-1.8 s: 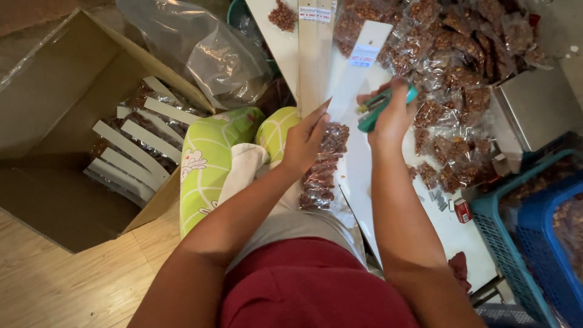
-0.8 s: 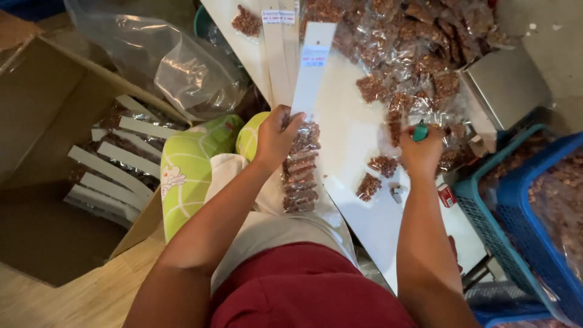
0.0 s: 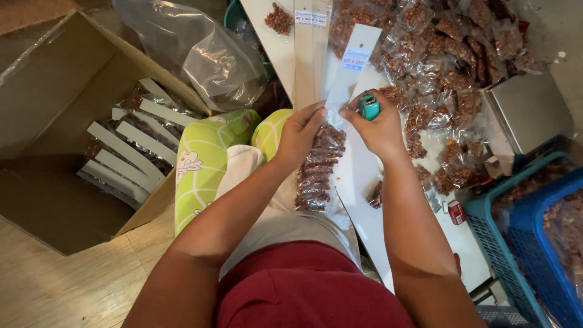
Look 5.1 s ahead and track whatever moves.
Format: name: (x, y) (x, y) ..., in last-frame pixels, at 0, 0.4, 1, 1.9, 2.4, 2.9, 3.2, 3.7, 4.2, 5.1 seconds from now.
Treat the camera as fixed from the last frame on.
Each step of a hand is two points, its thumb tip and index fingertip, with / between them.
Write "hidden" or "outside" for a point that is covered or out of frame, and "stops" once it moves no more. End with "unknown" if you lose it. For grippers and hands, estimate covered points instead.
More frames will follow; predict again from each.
green stapler: (368, 107) (372, 102) (450, 116) (376, 101) (367, 94) (374, 130) (404, 146) (385, 108) (389, 90) (445, 118)
white cardboard strip with snack packets: (334, 111) (341, 119) (322, 124) (333, 117) (334, 128) (321, 131) (317, 125) (336, 124) (339, 128) (240, 133)
small clear packet of brown snacks: (415, 144) (415, 144) (411, 142) (337, 127) (342, 132) (326, 130) hidden hidden hidden hidden
small clear packet of brown snacks: hidden hidden hidden hidden hidden hidden (375, 139) (346, 126) (345, 127) hidden
left hand: (324, 114)/(327, 106) (333, 120)/(337, 99) (325, 120)/(323, 115) (330, 102)/(334, 95) (337, 110)/(346, 88) (327, 110)/(323, 107) (322, 103)/(312, 101) (347, 104)/(345, 94) (342, 103)/(351, 81) (193, 135)/(193, 124)
right hand: (343, 115)/(352, 108) (401, 65)/(380, 75) (430, 122)/(431, 120) (344, 103)/(358, 96) (405, 61)/(393, 58) (352, 133)/(373, 135) (386, 145)/(396, 144) (360, 100)/(368, 101) (430, 55)/(407, 64) unknown

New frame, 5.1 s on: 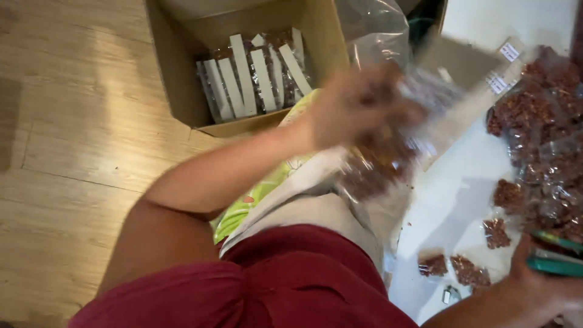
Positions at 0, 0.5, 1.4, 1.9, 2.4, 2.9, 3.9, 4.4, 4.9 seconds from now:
green stapler: (559, 251) (561, 274) (444, 265) (464, 263) (466, 245) (436, 227) (458, 233) (487, 221) (508, 220)
white cardboard strip with snack packets: (401, 132) (233, 84) stops
white cardboard strip with snack packets: hidden (466, 109) (466, 109) (462, 109) (486, 120) (483, 110) (496, 133) (514, 147) (540, 155)
small clear packet of brown snacks: (432, 265) (432, 265) (432, 265) (432, 265) (451, 232) (447, 221) (443, 225) (446, 210) (462, 210)
left hand: (408, 111)/(412, 102) (234, 101)/(237, 100) (421, 149)/(408, 138) (414, 145)/(420, 142) (418, 163)/(425, 159) (418, 159)/(420, 156) (425, 174)/(424, 169) (450, 185)/(446, 186) (465, 191)/(469, 183)

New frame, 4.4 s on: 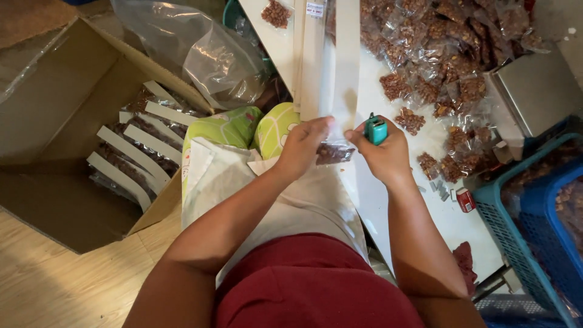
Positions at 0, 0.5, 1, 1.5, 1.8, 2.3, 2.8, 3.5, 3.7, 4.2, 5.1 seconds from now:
green stapler: (375, 130) (386, 119) (365, 115) (416, 154) (399, 156) (384, 118) (377, 101) (431, 171) (429, 157) (385, 122) (388, 113)
white cardboard strip with snack packets: (346, 59) (362, 54) (402, 61) (337, 60) (341, 56) (367, 54) (393, 47) (355, 67) (359, 67) (379, 57) (441, 78)
small clear packet of brown snacks: (334, 151) (340, 146) (335, 146) (331, 147) (332, 139) hidden hidden hidden hidden hidden hidden
small clear packet of brown snacks: hidden (396, 170) (396, 170) (396, 170) (374, 162) (343, 143) (348, 133) (335, 154) (334, 155) hidden hidden
small clear packet of brown snacks: hidden hidden hidden hidden hidden hidden (456, 169) (426, 145) (422, 141) (346, 143) (361, 145)
left hand: (331, 125)/(334, 125) (339, 123)/(340, 113) (353, 129)/(358, 116) (320, 121)/(322, 111) (332, 125)/(331, 107) (340, 126)/(344, 120) (340, 123)/(347, 96) (337, 126)/(334, 132) (343, 130)/(335, 134) (346, 126)/(344, 114) (357, 131)/(369, 108)
right hand: (349, 135)/(357, 134) (365, 123)/(372, 119) (398, 92)/(394, 91) (410, 165)/(419, 164) (388, 172)/(388, 163) (356, 127)/(366, 119) (404, 62)/(390, 67) (421, 179)/(442, 174) (420, 163)/(433, 157) (354, 127)/(367, 117) (428, 79)/(398, 93)

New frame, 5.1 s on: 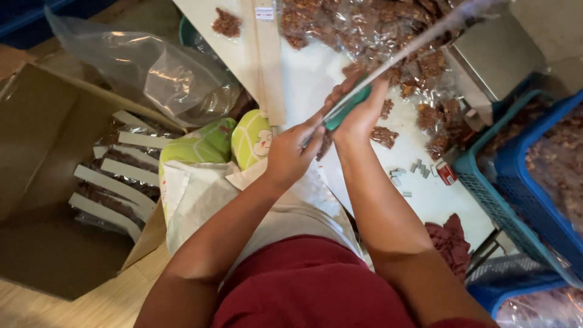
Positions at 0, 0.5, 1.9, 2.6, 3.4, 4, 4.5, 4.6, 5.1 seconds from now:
green stapler: (347, 107) (402, 130) (324, 98) (371, 123) (325, 106) (311, 91) (384, 86) (377, 106) (391, 106)
white cardboard strip with snack packets: (387, 66) (265, 88) (318, 57) (280, 97) (295, 74) (302, 65) (289, 104) (281, 102) (284, 93)
small clear packet of brown snacks: (383, 137) (377, 140) (263, 148) (279, 153) hidden hidden hidden hidden hidden
small clear packet of brown snacks: (324, 144) (276, 159) hidden hidden hidden hidden hidden hidden hidden
small clear packet of brown snacks: (386, 108) (386, 108) hidden (350, 114) (300, 141) (297, 134) (298, 148) (288, 147) (291, 148)
small clear packet of brown snacks: hidden hidden (398, 123) (398, 123) (398, 123) (398, 123) (409, 121) (411, 121) (359, 115)
left hand: (319, 131)/(326, 106) (277, 137)/(269, 145) (294, 125)/(295, 101) (282, 133)/(280, 137) (288, 124)/(291, 115) (286, 122)/(281, 97) (283, 128)/(285, 125) (267, 125)/(277, 128) (284, 128)/(285, 132)
right hand: (378, 67)/(353, 86) (390, 136)/(404, 138) (341, 52)/(326, 65) (356, 135)/(367, 135) (298, 118)/(307, 109) (322, 51)/(307, 61) (369, 95)/(375, 98) (370, 116)/(383, 106) (374, 115)/(380, 112)

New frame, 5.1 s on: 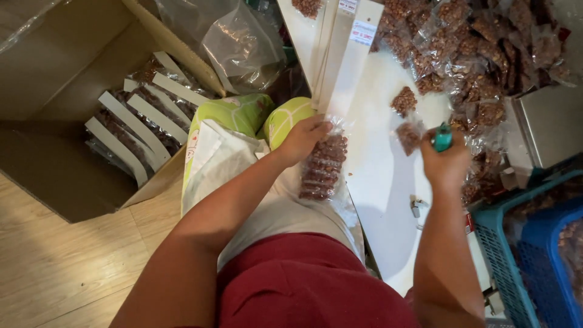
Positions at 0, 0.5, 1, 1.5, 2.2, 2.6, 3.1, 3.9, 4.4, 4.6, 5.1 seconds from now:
green stapler: (442, 138) (382, 121) (386, 110) (399, 105) (403, 135) (386, 117) (382, 106) (418, 108) (390, 93) (393, 94) (418, 113)
white cardboard strip with snack packets: (344, 91) (362, 88) (378, 86) (355, 89) (353, 99) (364, 98) (376, 103) (336, 99) (357, 98) (360, 108) (351, 115)
small clear packet of brown snacks: (408, 137) (339, 146) (349, 144) (344, 134) hidden hidden hidden hidden hidden hidden hidden
small clear packet of brown snacks: hidden (423, 135) (423, 135) (423, 135) (351, 150) (347, 141) (355, 142) (333, 125) hidden hidden hidden
small clear packet of brown snacks: (404, 100) (404, 100) (404, 100) (404, 100) (404, 100) (404, 100) (395, 109) (380, 125) (353, 120) (357, 127) (348, 125)
left hand: (332, 125)/(330, 129) (335, 120)/(345, 116) (346, 119)/(355, 99) (342, 115)/(338, 110) (348, 116)/(337, 113) (344, 116)/(349, 105) (355, 121)/(367, 97) (336, 103)/(327, 97) (349, 103)/(348, 92) (349, 113)/(355, 93) (345, 110)/(343, 111)
right hand: (421, 142)/(428, 140) (358, 123)/(364, 120) (408, 66)/(391, 73) (390, 99)/(392, 103) (379, 143)/(382, 134) (365, 114)/(372, 114) (417, 76)/(393, 93) (394, 115)/(396, 105) (369, 95)/(376, 91) (419, 49)/(405, 63) (398, 107)/(409, 111)

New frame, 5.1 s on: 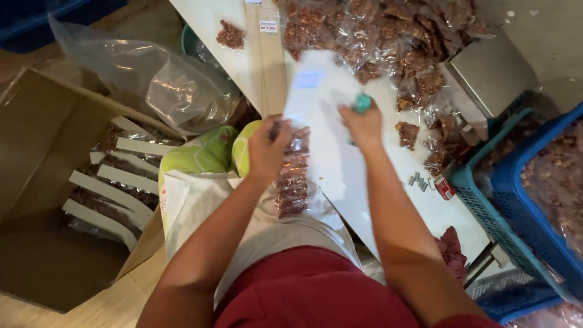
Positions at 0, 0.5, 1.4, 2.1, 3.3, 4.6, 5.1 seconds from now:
green stapler: (362, 106) (382, 132) (324, 93) (409, 100) (370, 122) (377, 100) hidden
white cardboard strip with snack packets: (297, 129) (288, 125) (299, 129) (295, 146) (287, 129) (285, 155) (22, 221)
small clear packet of brown snacks: (407, 134) (342, 142) (302, 138) (300, 139) hidden hidden hidden
small clear packet of brown snacks: hidden hidden hidden (405, 83) (326, 148) hidden hidden
left hand: (290, 126)/(289, 128) (284, 114)/(276, 112) (294, 121)/(296, 96) (289, 114)/(284, 111) (286, 103)/(284, 96) (284, 146)/(281, 142) (27, 198)/(22, 202)
right hand: (342, 107)/(354, 107) (364, 134)/(366, 130) (350, 49)/(328, 61) (394, 109)/(414, 78) (348, 133)/(351, 127) (367, 75)/(373, 72) unknown

